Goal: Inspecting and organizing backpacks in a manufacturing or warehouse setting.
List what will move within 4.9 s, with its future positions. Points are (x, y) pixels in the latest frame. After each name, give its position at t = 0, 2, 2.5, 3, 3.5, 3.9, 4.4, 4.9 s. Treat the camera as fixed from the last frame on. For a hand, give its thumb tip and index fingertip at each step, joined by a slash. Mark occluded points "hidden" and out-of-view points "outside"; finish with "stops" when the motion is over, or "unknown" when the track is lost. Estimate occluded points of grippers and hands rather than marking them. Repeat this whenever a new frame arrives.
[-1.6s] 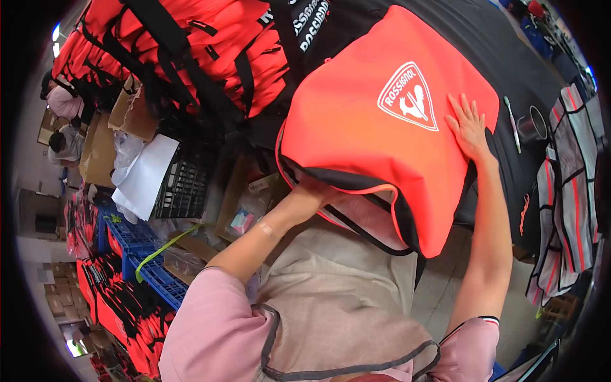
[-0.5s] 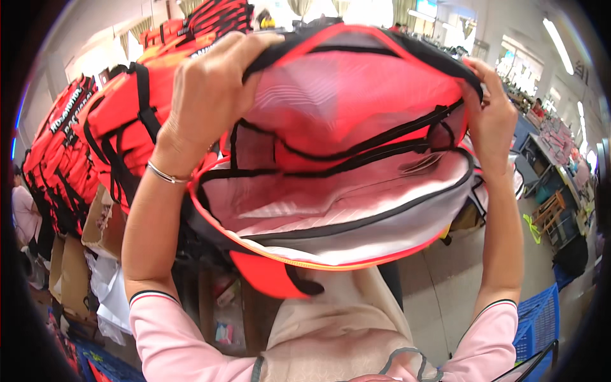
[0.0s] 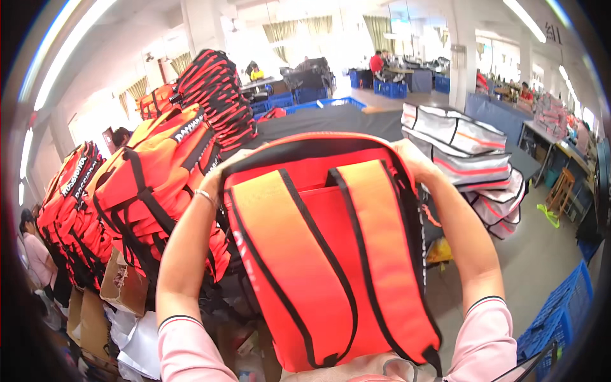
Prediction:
red and black backpack: (329, 253) (332, 242) (344, 247) (337, 244) (340, 245) (340, 248) (318, 252) (310, 269)
left hand: (264, 133)/(277, 160) (351, 218)/(339, 204) (348, 243)/(357, 214) (343, 207)/(347, 201) (351, 225)/(354, 213) (348, 227)/(349, 224) (277, 184)/(258, 193) (260, 190)/(273, 189)
right hand: (378, 155)/(378, 160) (355, 156)/(360, 159) (338, 175)/(345, 171) (343, 165)/(342, 171) (351, 169)/(351, 173) (333, 190)/(330, 190) (391, 146)/(386, 151) (352, 155)/(357, 154)

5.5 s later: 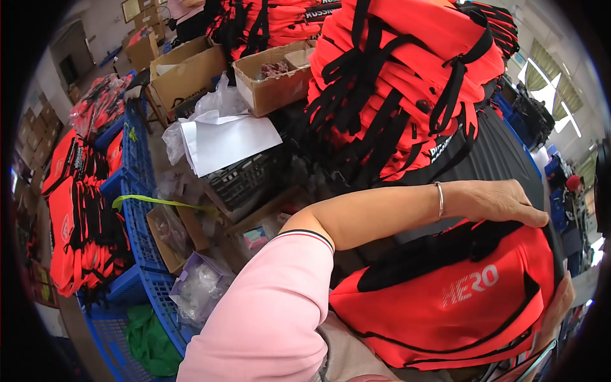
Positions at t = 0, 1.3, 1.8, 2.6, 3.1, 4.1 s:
red and black backpack: (453, 291) (468, 306) (467, 311) (483, 290) (476, 283) (434, 270)
left hand: (541, 222)/(515, 237) (528, 271)/(538, 256) (515, 266)/(514, 269) (510, 194)/(517, 214) (496, 213)/(490, 201) (446, 194)/(445, 183)
right hand: (567, 281)/(562, 271) (537, 208)/(548, 232) (523, 209)/(526, 227) (535, 246)/(535, 227) (536, 279)/(537, 274) (500, 286)/(498, 285)

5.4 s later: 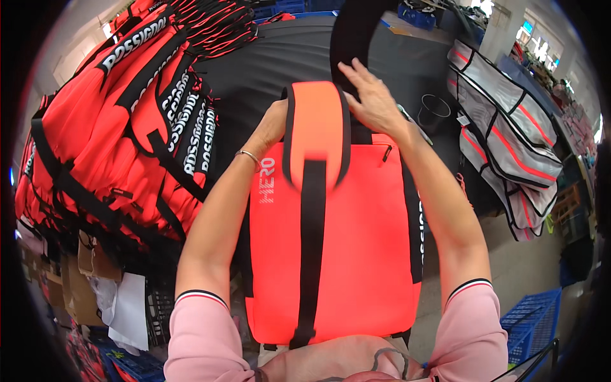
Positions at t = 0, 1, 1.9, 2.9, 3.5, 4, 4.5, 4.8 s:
red and black backpack: (332, 224) (339, 236) (325, 247) (319, 240) stops
thread snips with orange cord: hidden (459, 160) (371, 147) (341, 163) stops
left hand: (308, 128)/(307, 117) (352, 149)/(344, 133) (358, 216)/(344, 186) (351, 212)/(332, 192) stops
right hand: (339, 94)/(343, 64) (455, 170)/(460, 163) (361, 163)/(370, 144) (345, 168)/(346, 159) stops

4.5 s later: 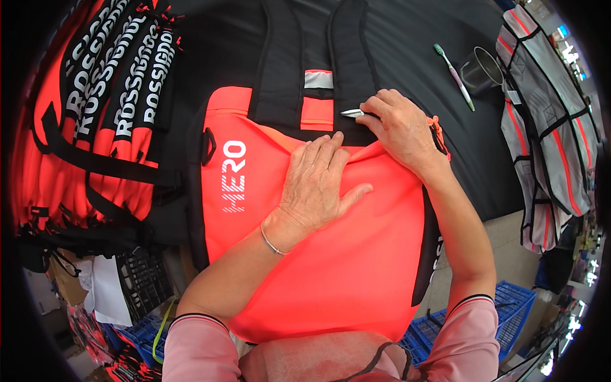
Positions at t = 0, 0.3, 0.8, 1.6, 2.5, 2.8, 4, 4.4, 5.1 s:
thread snips with orange cord: (356, 114) (357, 111) (373, 98) (422, 111) (389, 99) (383, 112) (378, 39) (369, 81) (350, 87)
left hand: (366, 185)/(345, 152) (365, 186)/(345, 151) (364, 191)/(363, 162) (369, 143)/(365, 130) (355, 134)/(350, 134) (356, 133)/(351, 134) (400, 228)/(396, 223) (277, 161)/(270, 148) (293, 136)/(295, 128)
right hand: (363, 118)/(369, 111) (362, 117)/(369, 110) (382, 103)/(391, 96) (399, 135)/(418, 102) (392, 113)/(391, 83) (390, 119)/(396, 106) (359, 73)/(372, 53) (349, 86)/(350, 96) (337, 92)/(341, 100)

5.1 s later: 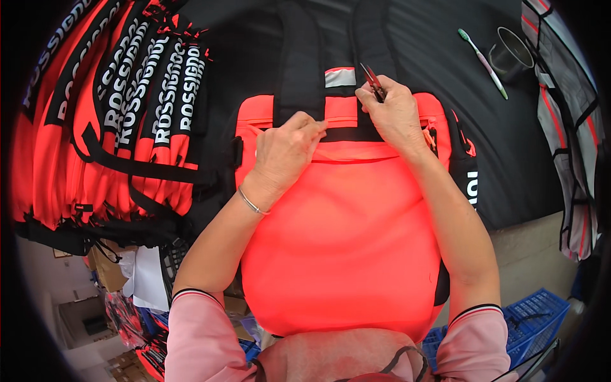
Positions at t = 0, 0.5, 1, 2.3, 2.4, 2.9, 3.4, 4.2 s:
red and black backpack: (344, 215) (344, 215) (344, 214) (344, 213) (343, 213) (339, 214) (340, 215) (360, 216)
thread snips with orange cord: (373, 83) (361, 95) (364, 84) (339, 112) (341, 109) (341, 128) (376, 80) (477, 83)
left hand: (322, 135)/(323, 127) (299, 123)/(298, 121) (315, 136)/(316, 122) (321, 191)/(317, 194) (309, 204)/(306, 205) (258, 141)/(259, 144) (289, 154)/(290, 122) (362, 157)/(358, 120)
right hand: (361, 90)/(367, 97) (358, 96)/(367, 92) (360, 86)/(363, 74) (335, 124)/(347, 110) (332, 124)/(348, 104) (345, 130)/(347, 122) (356, 82)/(357, 96) (483, 87)/(488, 85)

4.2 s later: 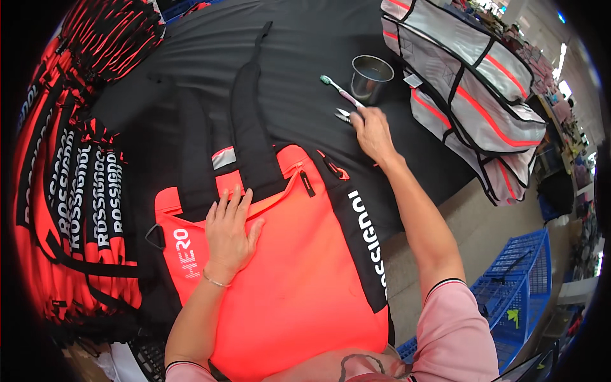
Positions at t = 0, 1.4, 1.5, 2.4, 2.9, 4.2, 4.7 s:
green and white toothbrush: (346, 95) (394, 65) (397, 78) (401, 81) (358, 78) (408, 116) (400, 121)
left hand: (262, 220)/(249, 191) (263, 219)/(257, 209) (267, 219)/(259, 205) (301, 236)/(279, 211) (291, 227)/(271, 204) (205, 129)/(198, 112) (226, 121)/(212, 115)
right hand: (354, 118)/(360, 113) (411, 64)/(411, 66) (411, 78)/(411, 77) (414, 89)/(415, 82) (374, 93)/(374, 83) (417, 135)/(414, 127) (411, 140)/(407, 133)

